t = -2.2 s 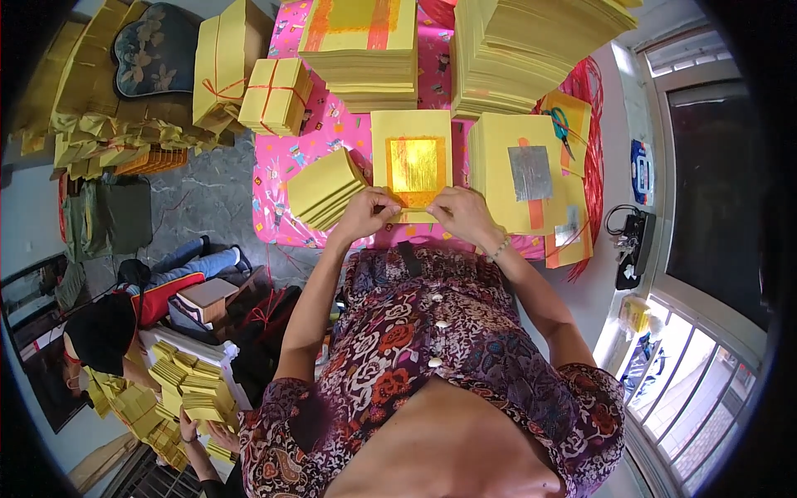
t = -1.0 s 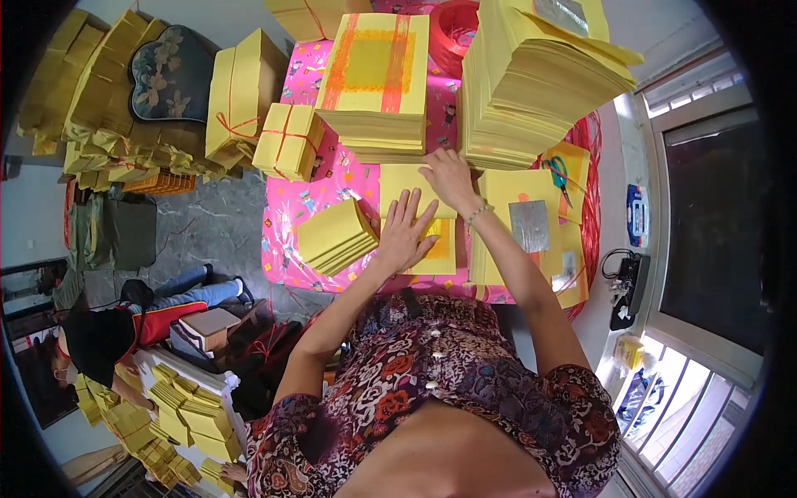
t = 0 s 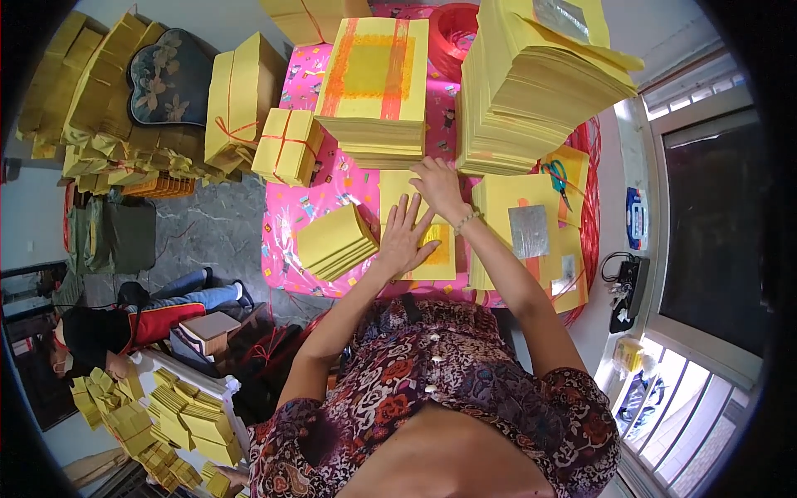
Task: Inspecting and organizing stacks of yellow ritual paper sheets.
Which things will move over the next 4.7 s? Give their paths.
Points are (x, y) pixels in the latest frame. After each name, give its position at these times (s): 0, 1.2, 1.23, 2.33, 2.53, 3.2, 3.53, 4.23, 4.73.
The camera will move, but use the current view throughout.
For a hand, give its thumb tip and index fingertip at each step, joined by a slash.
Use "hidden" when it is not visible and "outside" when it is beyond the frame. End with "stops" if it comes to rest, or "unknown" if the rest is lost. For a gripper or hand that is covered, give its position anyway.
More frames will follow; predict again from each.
bunch of yellow gold-foil sheets: (417, 197) (415, 197) (416, 197) (415, 197) (416, 198) (416, 198) (417, 196) (382, 188) (325, 227)
right hand: (413, 182)/(414, 170) (413, 183)/(415, 172) (415, 183)/(416, 172) (444, 214)/(454, 205) (433, 221)/(436, 217) (434, 222)/(438, 216) (433, 224)/(435, 212) (410, 217)/(406, 204) (354, 246)/(347, 240)

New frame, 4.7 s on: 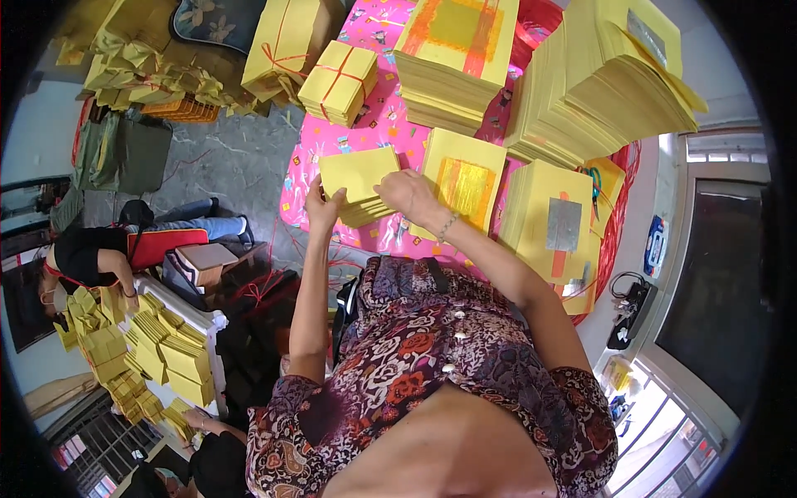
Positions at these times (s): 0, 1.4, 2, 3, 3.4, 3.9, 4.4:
bunch of yellow gold-foil sheets: (463, 186) (463, 186) (468, 195) (470, 191) (473, 170) (466, 160) (464, 158)
left hand: (342, 188)/(327, 170) (364, 192)/(360, 186) (373, 185)/(369, 179) (428, 224)/(423, 220) (449, 220)/(455, 195) (463, 209)/(469, 175) (461, 208)/(468, 173)
right hand: (384, 198)/(378, 190) (462, 248)/(467, 231) (461, 238)/(465, 236) (462, 229)/(468, 233) (483, 170)/(489, 172) (475, 140)/(483, 141) (455, 147)/(456, 137)

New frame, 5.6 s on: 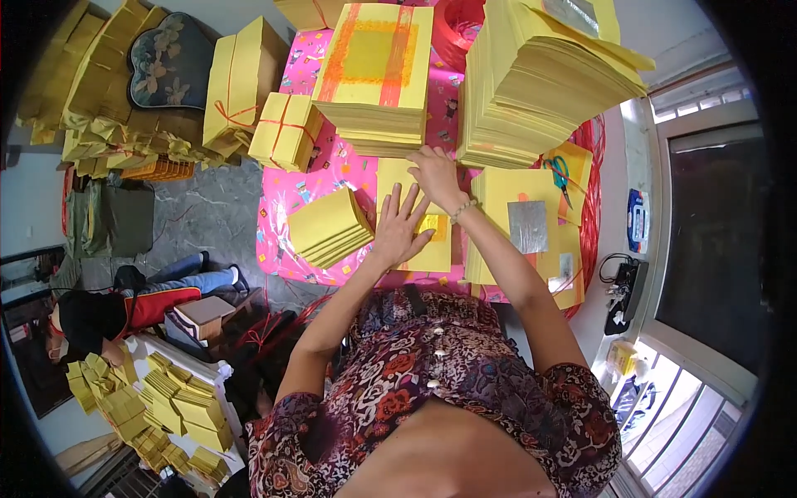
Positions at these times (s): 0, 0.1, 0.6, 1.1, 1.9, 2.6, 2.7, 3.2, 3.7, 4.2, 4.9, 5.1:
bunch of yellow gold-foil sheets: (415, 187) (415, 187) (417, 186) (415, 186) (418, 185) (417, 178) (418, 178) (330, 187) (322, 212) (333, 218) (327, 215) (330, 209)
left hand: (431, 232)/(428, 194) (432, 233)/(429, 195) (435, 235)/(429, 194) (434, 236)/(427, 192) (424, 244)/(410, 197) (398, 206)/(409, 188) (398, 200)/(410, 185) (297, 203)/(281, 187) (305, 231)/(288, 219) (321, 241)/(303, 227) (319, 238)/(307, 232) (316, 232)/(298, 224)
right hand: (411, 170)/(410, 159) (412, 170)/(410, 159) (415, 169)/(413, 157) (433, 210)/(436, 205) (426, 213)/(435, 201) (438, 206)/(439, 200) (437, 204)/(435, 195) (359, 200)/(349, 192) (350, 226)/(343, 225) (361, 233)/(357, 232) (356, 226)/(347, 221) (391, 224)/(383, 216)

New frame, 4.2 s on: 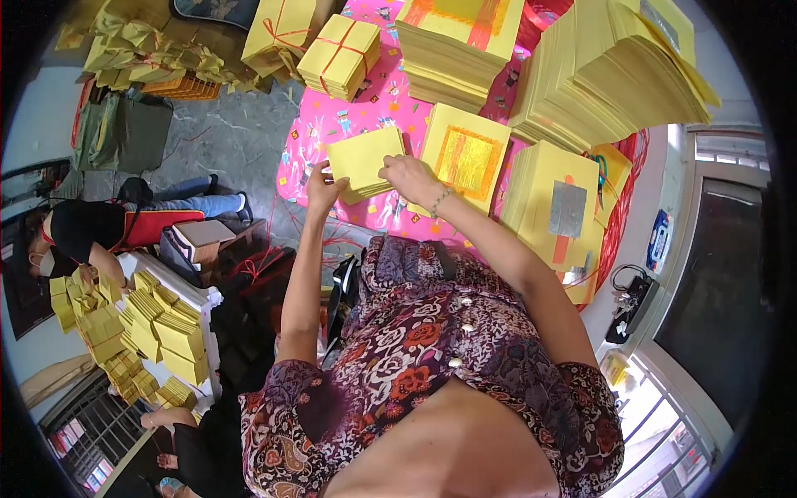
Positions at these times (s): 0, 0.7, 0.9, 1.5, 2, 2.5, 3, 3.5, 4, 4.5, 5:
bunch of yellow gold-foil sheets: (366, 157) (361, 153) (363, 148) stops
pile of folded yellow paper: (370, 184) (365, 182) (370, 175) (367, 168) (373, 170) (364, 166) stops
stack of yellow silver-foil paper: (554, 208) (554, 208) (554, 208) (554, 208) (554, 208) (542, 200) stops
left hand: (346, 179)/(330, 161) (344, 176)/(331, 168) (343, 169)/(324, 157) (336, 153)/(312, 146) (361, 163)/(346, 143) (517, 258)/(510, 206) (510, 259)/(509, 201) (509, 257)/(493, 198) (510, 255)/(499, 196) (509, 253)/(498, 194) (507, 251)/(514, 204)
right hand: (392, 178)/(388, 177) (391, 169)/(382, 162) (430, 174)/(424, 164) (485, 216)/(481, 207) (536, 239)/(537, 226) (552, 232)/(572, 216) (564, 235)/(569, 233) (569, 189)/(583, 177) (562, 166)/(565, 159) (563, 150)/(567, 140) (552, 151)/(554, 145)

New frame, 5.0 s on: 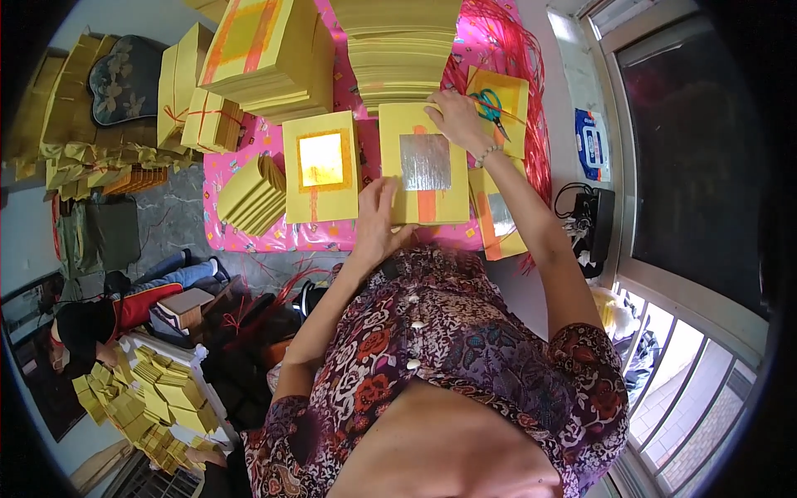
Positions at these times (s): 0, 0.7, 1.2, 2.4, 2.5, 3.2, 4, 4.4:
left hand: (413, 223)/(392, 176) (414, 224)/(416, 204) (412, 220)/(409, 209) (412, 204)/(412, 192) (412, 201)/(412, 190) (405, 188)/(413, 168) (415, 219)/(421, 181) (403, 197)/(404, 159)
right hand: (427, 109)/(430, 102) (444, 211)/(442, 187) (449, 216)/(457, 211) (454, 200)/(466, 194) (458, 196)/(471, 191) (461, 216)/(460, 184) (469, 198)/(466, 181) (471, 193)/(472, 176)

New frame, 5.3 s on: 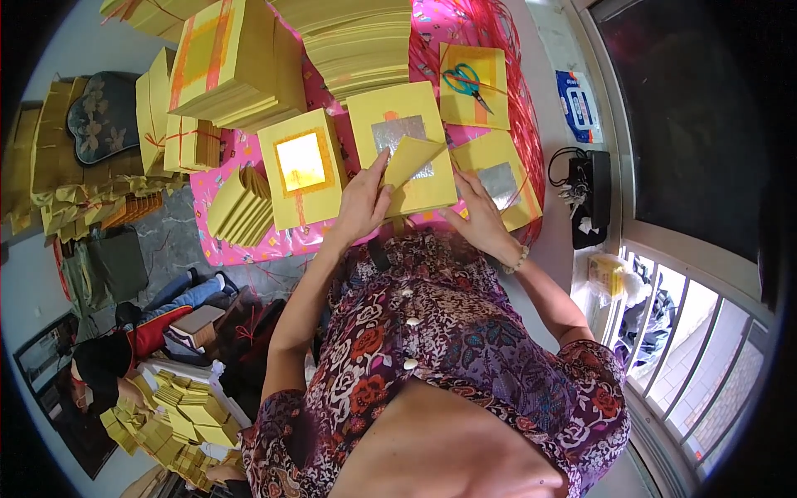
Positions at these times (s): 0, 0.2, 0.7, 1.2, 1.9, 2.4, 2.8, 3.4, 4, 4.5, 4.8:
left hand: (387, 188)/(382, 148) (387, 188)/(381, 148) (386, 187)/(381, 148) (411, 214)/(414, 187) (411, 213)/(414, 184) (411, 212)/(414, 184) (412, 212)/(412, 183) (412, 212)/(413, 182) (415, 212)/(413, 184) (407, 204)/(409, 185) (401, 205)/(418, 179)

